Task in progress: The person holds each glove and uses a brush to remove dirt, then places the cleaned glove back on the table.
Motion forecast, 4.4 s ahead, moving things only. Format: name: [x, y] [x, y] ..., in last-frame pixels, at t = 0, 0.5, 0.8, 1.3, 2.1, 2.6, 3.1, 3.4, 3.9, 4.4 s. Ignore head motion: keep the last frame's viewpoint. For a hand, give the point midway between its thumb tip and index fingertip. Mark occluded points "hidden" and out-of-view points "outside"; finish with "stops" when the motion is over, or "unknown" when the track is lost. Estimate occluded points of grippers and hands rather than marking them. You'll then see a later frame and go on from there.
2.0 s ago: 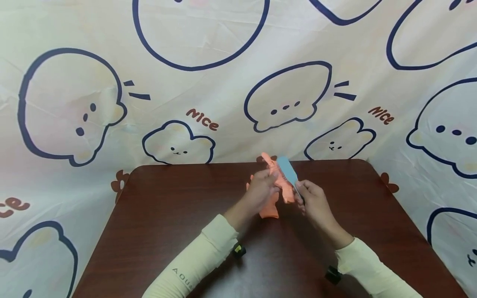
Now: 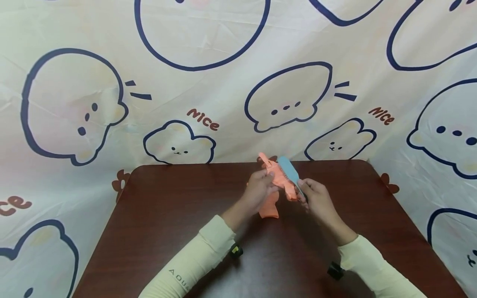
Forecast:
orange knit glove: [278, 175] [279, 176] [280, 176] [279, 173] [281, 173] [275, 175] [276, 173] [273, 176] [273, 173] [269, 178]
light blue brush: [291, 175] [294, 173] [291, 172] [300, 170] [300, 169] [286, 172] [300, 170] [286, 176] [299, 171] [280, 177]
left hand: [273, 170] [274, 169] [274, 167] [271, 169] [271, 175] [272, 169] [264, 177] [268, 175] [259, 175] [265, 172]
right hand: [294, 185] [295, 183] [293, 183] [299, 181] [300, 179] [289, 184] [300, 180] [290, 186] [299, 182] [283, 188]

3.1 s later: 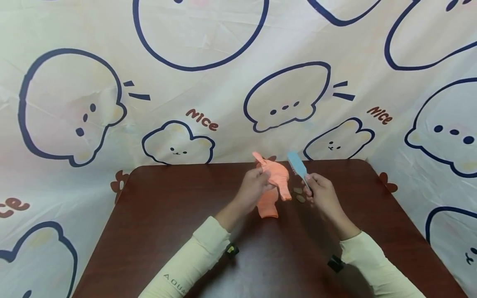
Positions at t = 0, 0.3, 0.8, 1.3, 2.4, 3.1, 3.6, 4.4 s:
orange knit glove: [276, 173] [273, 176] [272, 173] [268, 178] [266, 176] [232, 189] [228, 199] [227, 201]
light blue brush: [300, 170] [285, 176] [299, 171] [279, 177] [282, 175] [317, 184] [317, 187] [318, 188]
left hand: [263, 176] [267, 175] [258, 175] [264, 172] [257, 177] [219, 185] [214, 194] [208, 187]
right hand: [299, 179] [290, 185] [298, 182] [283, 188] [286, 185] [317, 190] [318, 192] [316, 196]

